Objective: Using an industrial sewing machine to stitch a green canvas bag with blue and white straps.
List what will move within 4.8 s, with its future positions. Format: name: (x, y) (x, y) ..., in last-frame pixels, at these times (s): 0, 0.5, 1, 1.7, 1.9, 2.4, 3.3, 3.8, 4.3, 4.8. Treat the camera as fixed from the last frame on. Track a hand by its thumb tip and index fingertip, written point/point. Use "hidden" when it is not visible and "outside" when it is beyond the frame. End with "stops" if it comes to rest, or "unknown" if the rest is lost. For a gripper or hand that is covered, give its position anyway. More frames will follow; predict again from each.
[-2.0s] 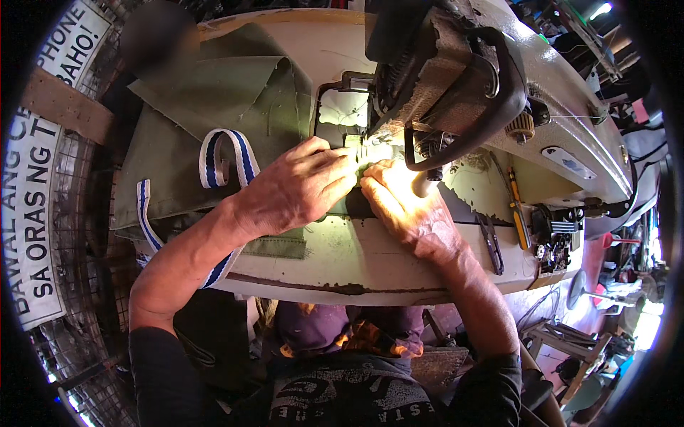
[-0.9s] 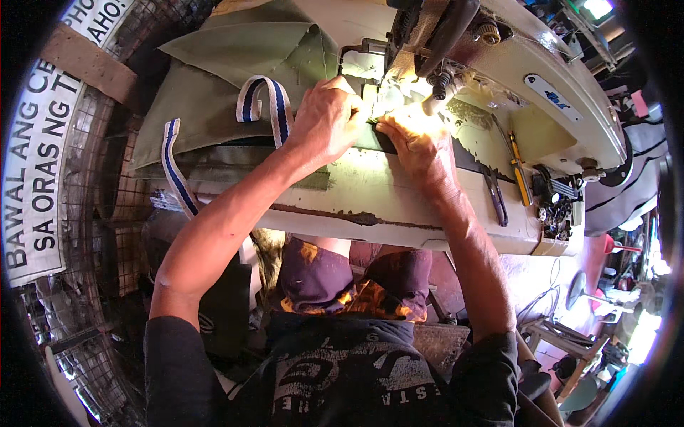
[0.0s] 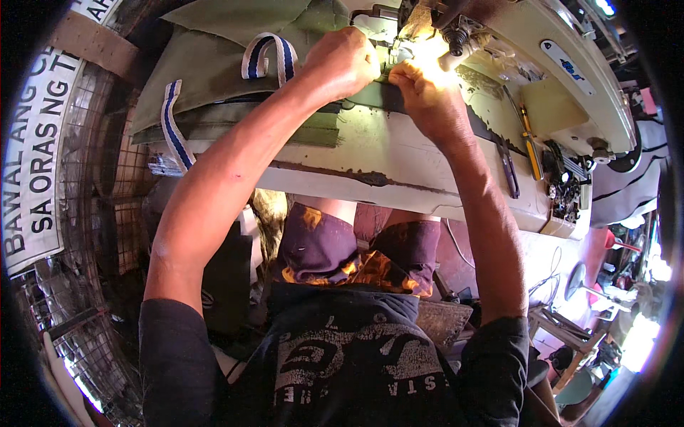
left hand: (373, 65)/(352, 65) (376, 70)/(357, 69) (382, 76)/(371, 71) (367, 87)/(389, 80) (367, 88)/(386, 80) (367, 89)/(390, 79) (361, 91)/(380, 80) (364, 87)/(386, 72) stops
right hand: (394, 76)/(397, 74) (398, 80)/(404, 76) (396, 72)/(408, 73) (388, 75)/(407, 74) (390, 83)/(405, 83) (403, 115)/(395, 91) (398, 122)/(389, 95) (396, 112)/(392, 81) (398, 111)/(395, 81) (404, 119)/(398, 97)

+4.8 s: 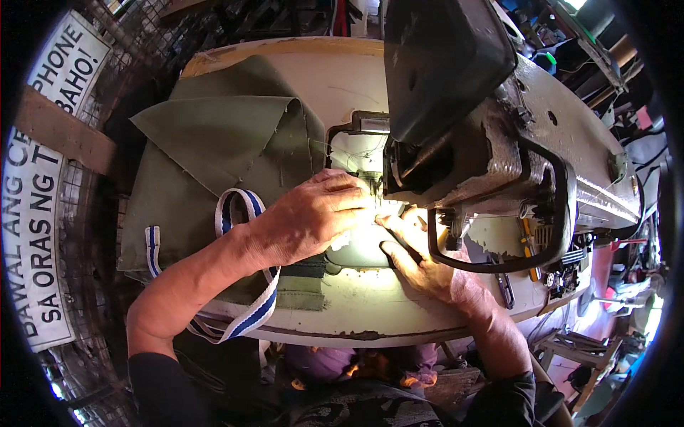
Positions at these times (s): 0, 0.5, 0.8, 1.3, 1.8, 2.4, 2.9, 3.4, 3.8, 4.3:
small folded green canvas piece: (370, 190) (371, 176) (369, 172) (371, 177) (358, 192) (365, 193) (364, 193) (366, 196) (368, 190) (372, 190)
black sewing machine handwheel: (632, 213) (632, 213) (638, 199) (637, 205) (638, 225) stops
left hand: (350, 233)/(371, 218) (350, 225)/(368, 209) (351, 218)/(369, 203) (344, 202)/(369, 193) (345, 227)/(370, 213) (351, 223)/(367, 207) (348, 235)/(367, 218) (347, 230)/(367, 215) (348, 229)/(373, 212) (348, 214)/(375, 201)
right hand: (395, 254)/(387, 232) (627, 250)/(632, 226) (644, 163)/(644, 157) (636, 196)/(638, 179) (569, 250)/(585, 232) (403, 238)/(396, 219) (405, 238)/(393, 221) (401, 237)/(388, 220) (387, 247)/(381, 219) (388, 250)/(391, 226)

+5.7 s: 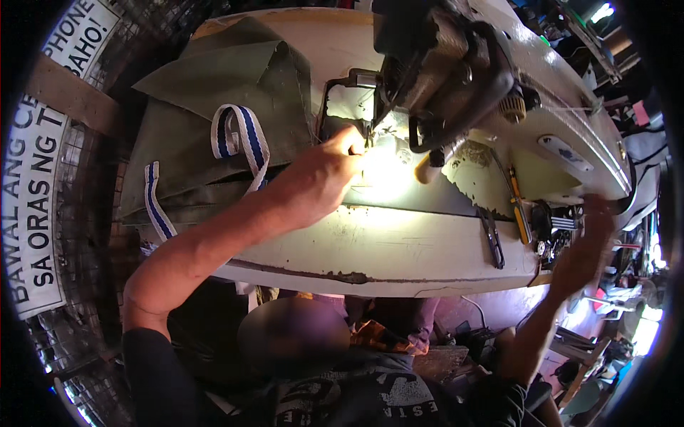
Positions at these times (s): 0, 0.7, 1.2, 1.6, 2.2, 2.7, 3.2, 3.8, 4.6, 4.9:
small folded green canvas piece: (360, 146) (360, 162) (362, 159) (361, 154) (365, 141) (363, 138) (364, 142) (364, 136) (363, 140) (363, 134)
left hand: (353, 171)/(375, 161) (344, 180)/(358, 168) (350, 184)/(372, 166) (347, 189)/(363, 172) (351, 174)/(365, 158) (346, 168)/(364, 152) (349, 166)/(363, 148) (354, 172)/(369, 153) (345, 177)/(363, 166) (345, 173)/(364, 157)
right hand: (585, 216)/(596, 202) (371, 220)/(376, 180) (360, 233)/(371, 184) (360, 235)/(371, 182) (382, 219)/(396, 171) (404, 212)/(414, 182) (379, 173)/(385, 164) (440, 183)/(436, 175) (386, 203)/(379, 179) (384, 205)/(382, 173)

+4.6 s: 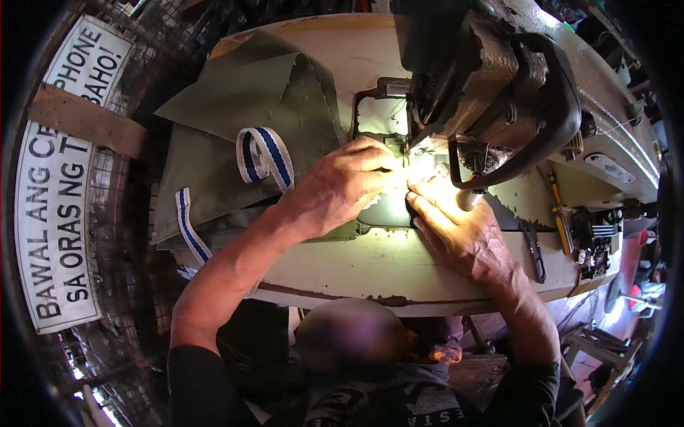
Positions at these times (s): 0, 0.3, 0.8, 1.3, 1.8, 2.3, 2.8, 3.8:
small folded green canvas piece: (397, 156) (396, 149) (395, 137) (396, 131) (398, 128) (399, 127) (398, 126) (391, 149)
left hand: (380, 195)/(399, 183) (381, 192)/(400, 174) (376, 180)/(396, 171) (379, 171)/(398, 161) (384, 164)/(401, 153) (377, 174)/(397, 150) (385, 169)/(395, 152) (376, 184)/(393, 174)
right hand: (424, 221)/(416, 197) (423, 222)/(419, 190) (440, 192)/(447, 176) unknown

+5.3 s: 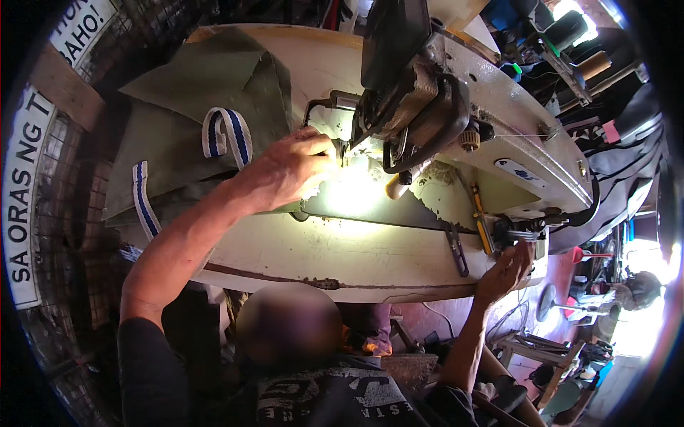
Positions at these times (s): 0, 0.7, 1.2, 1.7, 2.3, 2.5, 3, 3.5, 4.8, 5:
small folded green canvas piece: (337, 152) (328, 167) (324, 216) (327, 218) (331, 224) (332, 223) (329, 224) (336, 216) (446, 225) (446, 225)
dark thread snips: (456, 250) (456, 250) (456, 250) (451, 236) (359, 195) (357, 195) (390, 212) (467, 241) stops
left hand: (321, 183)/(337, 174) (338, 180)/(332, 176) (333, 210)/(325, 202) (339, 210)/(353, 191) (343, 209)/(364, 186) (341, 207)/(363, 186) (340, 209)/(356, 186) (355, 203)/(359, 190) (308, 178)/(321, 143) (309, 181)/(324, 164)
right hand: (515, 249)/(525, 239) (591, 177)/(593, 168) (593, 204)/(603, 196) (444, 245)/(447, 231) (373, 221)/(360, 203) (372, 216)/(358, 198) (393, 221)/(392, 212) (373, 244)/(369, 218) (594, 167)/(597, 156) (583, 172)/(589, 154)

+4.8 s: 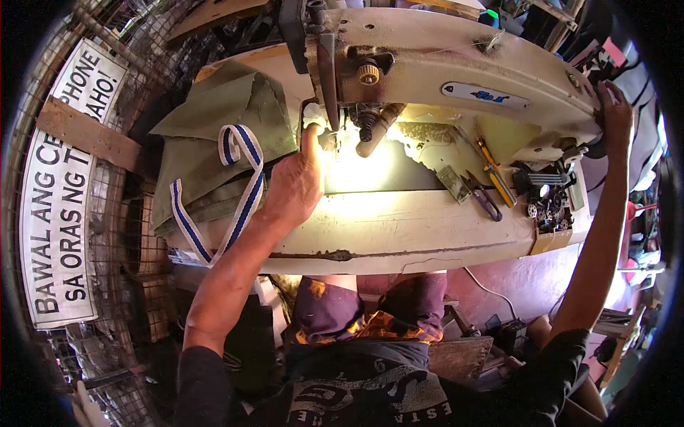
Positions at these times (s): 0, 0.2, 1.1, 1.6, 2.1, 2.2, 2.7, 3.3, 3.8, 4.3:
left hand: (314, 166)/(316, 134) (316, 169)/(326, 152) (296, 119)/(300, 99) (337, 160)/(339, 165) (328, 125)/(319, 129) (328, 121)/(320, 126) (332, 151)/(332, 145) (313, 160)/(317, 149) (318, 108)/(317, 109) (271, 169)/(276, 151)
right hand: (605, 90)/(604, 77) (599, 102)/(597, 79) (353, 145)/(369, 144) (351, 172)/(348, 163) (378, 188)/(376, 160) (485, 158)/(495, 138) (614, 114)/(610, 97) (607, 107)/(599, 83) (612, 111)/(605, 87) (417, 229)/(414, 215)

